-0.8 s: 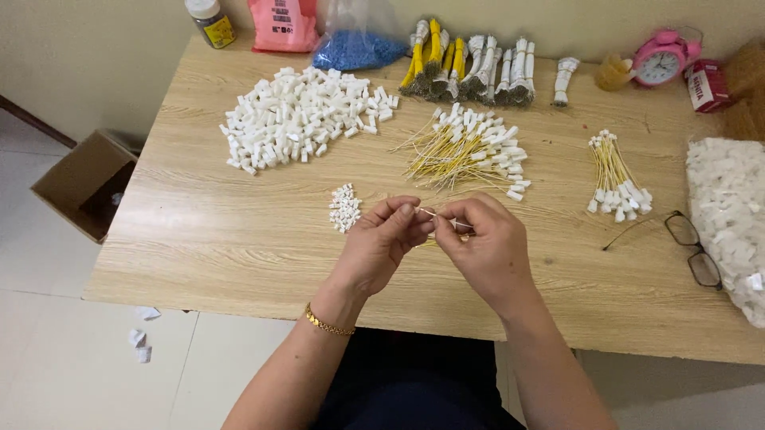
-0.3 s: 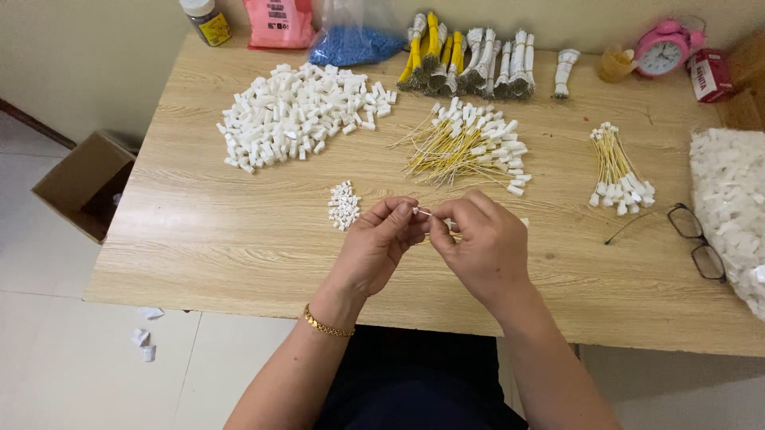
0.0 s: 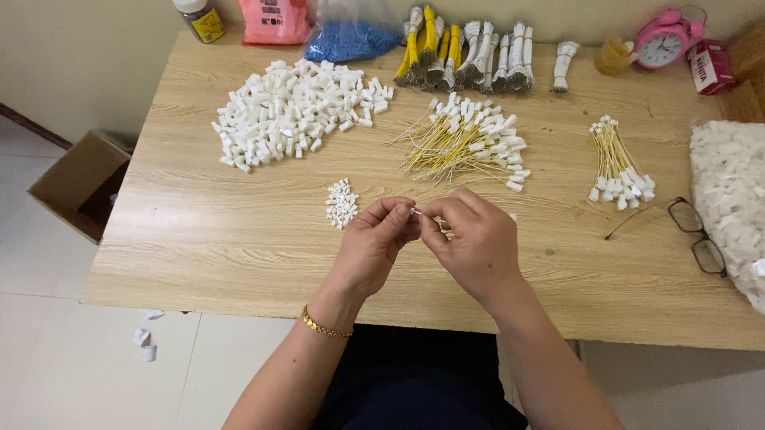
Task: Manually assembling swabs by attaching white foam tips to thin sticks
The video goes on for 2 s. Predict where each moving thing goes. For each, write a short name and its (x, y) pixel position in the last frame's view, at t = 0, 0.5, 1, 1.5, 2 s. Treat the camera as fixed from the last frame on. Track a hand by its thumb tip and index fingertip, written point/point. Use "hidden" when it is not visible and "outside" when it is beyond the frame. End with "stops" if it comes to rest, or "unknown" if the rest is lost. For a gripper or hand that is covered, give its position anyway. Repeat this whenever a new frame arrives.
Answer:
thin yellow and white stick with white tip: (443, 222) (449, 216) (457, 214) (459, 214) (451, 216)
right hand: (427, 214)/(427, 217) (427, 215)/(428, 214) (439, 208)/(441, 216) (441, 209)/(443, 217) (433, 208)/(437, 213)

